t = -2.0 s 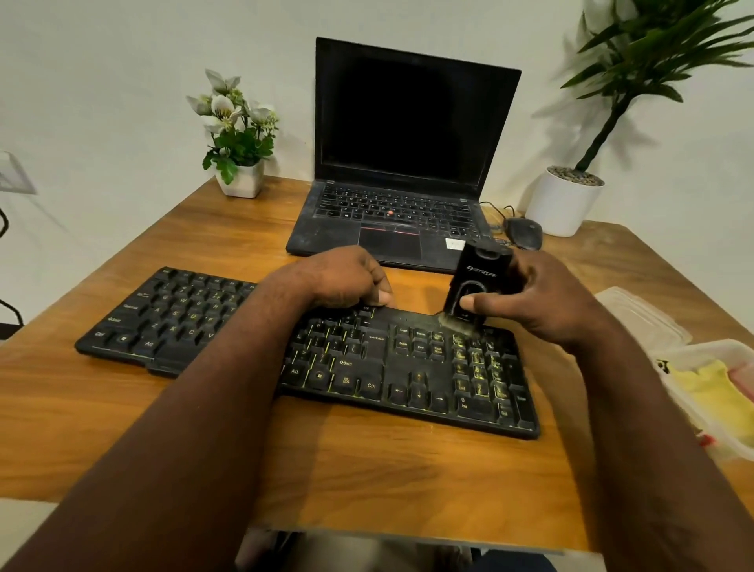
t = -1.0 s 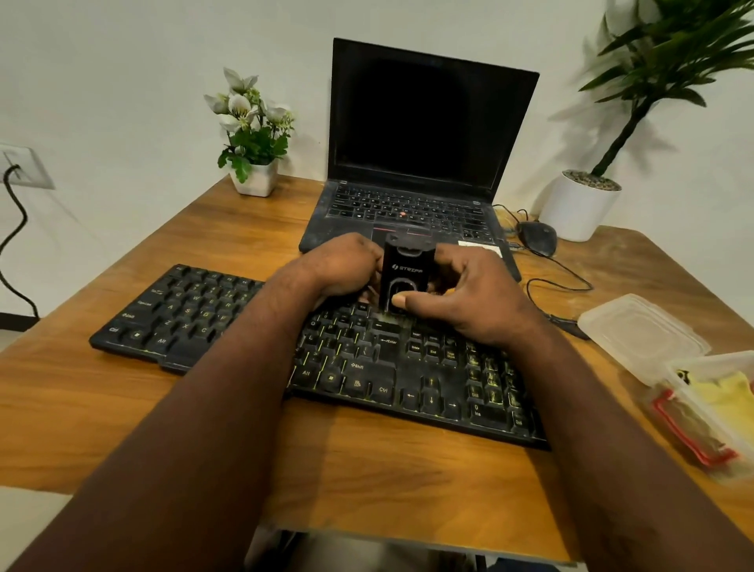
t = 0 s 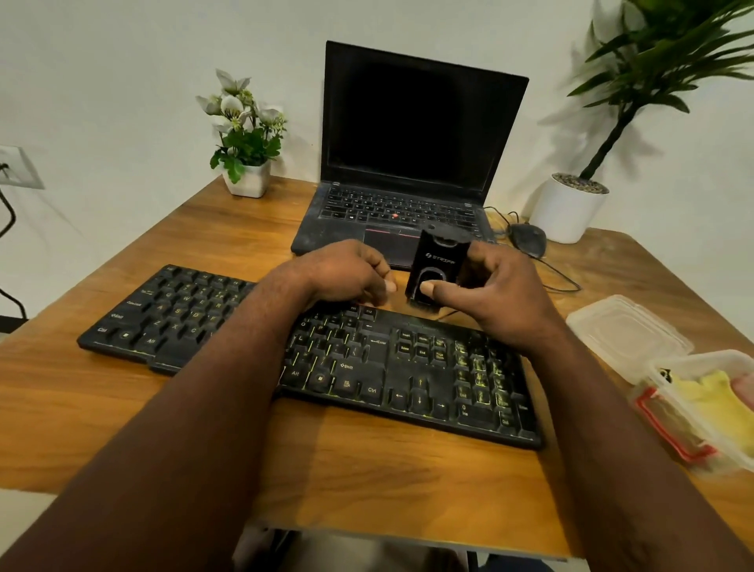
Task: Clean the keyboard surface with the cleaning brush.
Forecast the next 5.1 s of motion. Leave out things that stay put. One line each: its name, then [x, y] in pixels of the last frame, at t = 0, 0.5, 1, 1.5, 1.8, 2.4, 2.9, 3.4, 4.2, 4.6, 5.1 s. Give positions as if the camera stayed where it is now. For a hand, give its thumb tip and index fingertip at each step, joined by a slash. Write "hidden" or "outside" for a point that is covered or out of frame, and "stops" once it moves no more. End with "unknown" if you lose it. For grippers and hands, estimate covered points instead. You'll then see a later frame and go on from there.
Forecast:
black cleaning brush: [436, 268] [415, 293] [414, 292] [419, 286] [474, 276] [439, 296] [436, 297] [438, 316] [427, 286] [420, 306] [427, 279]
left hand: [382, 289]/[389, 293] [390, 310]/[397, 311] [390, 309]/[395, 313] [391, 311]/[393, 314] [400, 311]/[394, 315] [400, 304]/[390, 310] [400, 302]/[390, 309] [400, 302]/[392, 310] [399, 300]/[398, 307] [389, 300]/[387, 307] [389, 299]/[384, 309]
right hand: [426, 285]/[436, 261] [411, 319]/[408, 277] [413, 314]/[410, 278] [412, 313]/[411, 275] [459, 296]/[467, 260] [435, 318]/[438, 290] [435, 320]/[440, 302] [438, 336]/[439, 315] [422, 304]/[432, 290] [419, 322]/[423, 305] [420, 298]/[427, 273]

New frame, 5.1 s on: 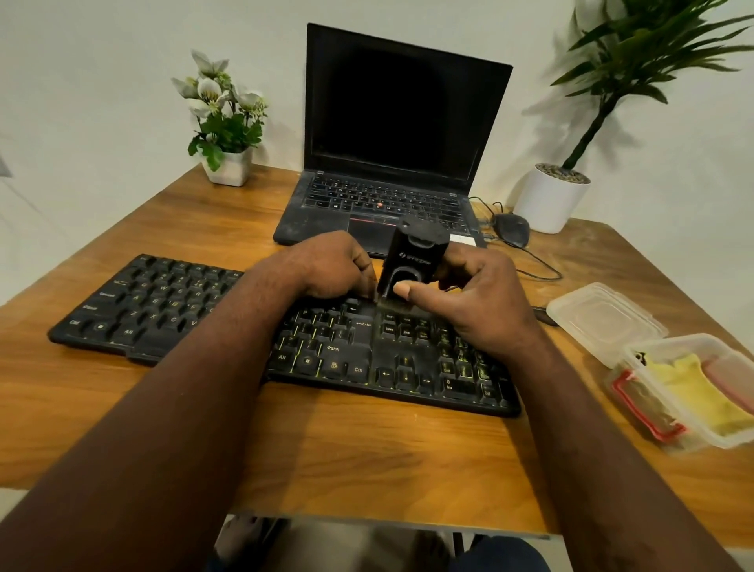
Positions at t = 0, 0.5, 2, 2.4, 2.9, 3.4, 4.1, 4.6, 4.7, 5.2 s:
black cleaning brush: [410, 265] [412, 301] [404, 306] [397, 324] [403, 277] [410, 269] [198, 241] [384, 244] [344, 230] [288, 242]
left hand: [373, 287]/[367, 296] [377, 290]/[369, 297] [375, 287]/[366, 297] [376, 291]/[368, 296] [375, 285]/[366, 293] [290, 322]/[279, 316] [251, 342]/[234, 342] [265, 350]/[245, 332] [283, 379]/[266, 329] [283, 373]/[270, 327]
right hand: [403, 285]/[410, 260] [404, 322]/[407, 290] [395, 329]/[397, 301] [384, 346]/[393, 318] [395, 305]/[400, 265] [395, 294]/[405, 252] [186, 270]/[197, 226] [372, 265]/[383, 233] [330, 247]/[344, 225] [285, 256]/[293, 242]

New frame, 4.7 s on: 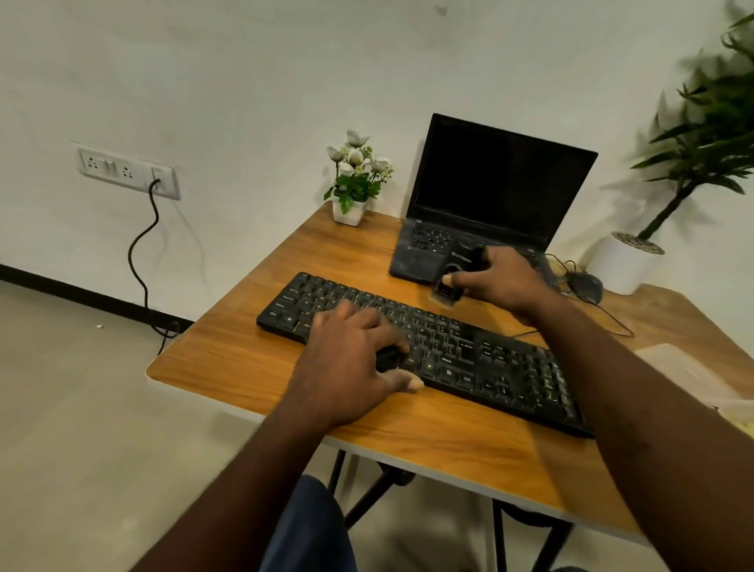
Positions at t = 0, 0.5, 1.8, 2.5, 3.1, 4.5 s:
black cleaning brush: [458, 272] [413, 276] [415, 279] [426, 264] [379, 263] [555, 366]
right hand: [448, 284]/[456, 269] [411, 286]/[415, 277] [412, 291]/[417, 271] [416, 280]/[424, 253] [373, 271]/[380, 262] [554, 391]/[552, 356]

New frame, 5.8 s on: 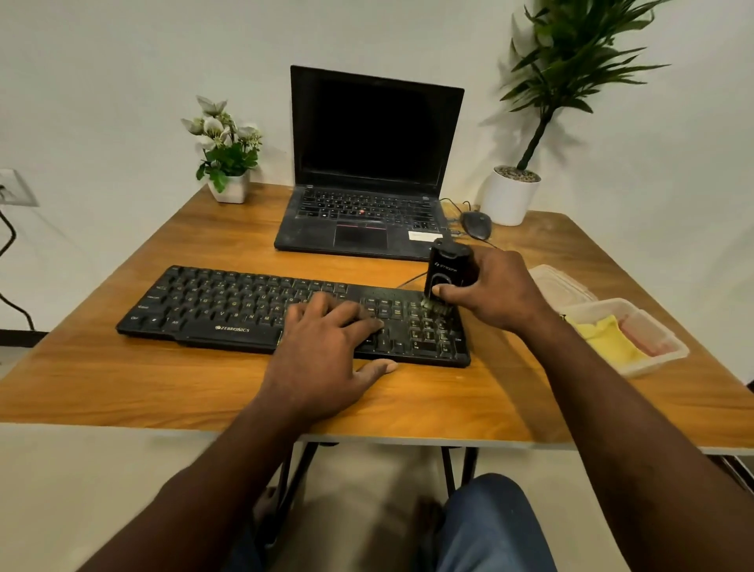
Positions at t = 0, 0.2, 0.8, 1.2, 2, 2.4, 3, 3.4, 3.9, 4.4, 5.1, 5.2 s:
black cleaning brush: [447, 274] [417, 296] [406, 305] [405, 306] [440, 300] [441, 293] [458, 272] [447, 262] [458, 280] [470, 283] [432, 267] [432, 269]
left hand: [397, 358]/[380, 317] [396, 359]/[378, 316] [412, 355]/[376, 323] [410, 354]/[375, 324] [424, 360]/[398, 322] [427, 359]/[395, 330] [427, 360]/[395, 329] [425, 359]/[395, 329] [427, 358]/[397, 328] stops
right hand: [436, 290]/[446, 258] [412, 316]/[413, 284] [409, 320]/[407, 295] [409, 326]/[397, 293] [433, 320]/[435, 290] [433, 310]/[441, 285] [444, 284]/[458, 250] [438, 278]/[447, 248] [454, 305]/[453, 275] [466, 309]/[465, 283] [433, 283]/[428, 254] [433, 283]/[429, 255]

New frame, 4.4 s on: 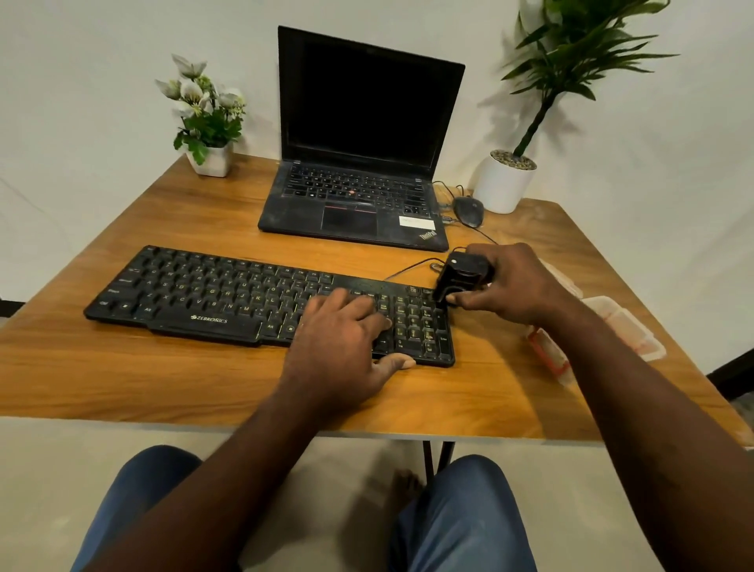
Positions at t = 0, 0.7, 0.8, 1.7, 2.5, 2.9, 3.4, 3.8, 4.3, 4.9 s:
black cleaning brush: [459, 277] [422, 259] [422, 260] [445, 257] [419, 253] [448, 254] [411, 273] [415, 275] [425, 309] [428, 301]
right hand: [454, 303]/[454, 277] [422, 275]/[419, 244] [422, 276]/[419, 245] [443, 275]/[441, 249] [415, 271]/[419, 248] [445, 274]/[446, 250] [410, 289]/[407, 260] [412, 295]/[410, 262] [428, 328]/[421, 300] [428, 322]/[421, 290]

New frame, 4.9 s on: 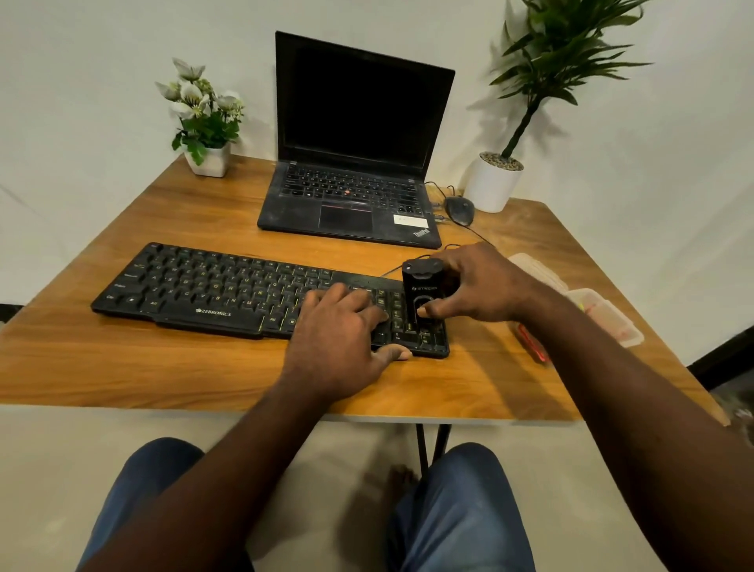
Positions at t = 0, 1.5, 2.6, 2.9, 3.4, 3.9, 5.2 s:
black cleaning brush: [424, 292] [471, 310] [440, 307] [419, 306] [459, 312] [478, 328] [418, 262]
right hand: [424, 312]/[417, 282] [470, 330]/[472, 307] [439, 327]/[439, 304] [413, 327]/[415, 301] [451, 333]/[456, 309] [473, 350]/[476, 323] [405, 281]/[410, 250]

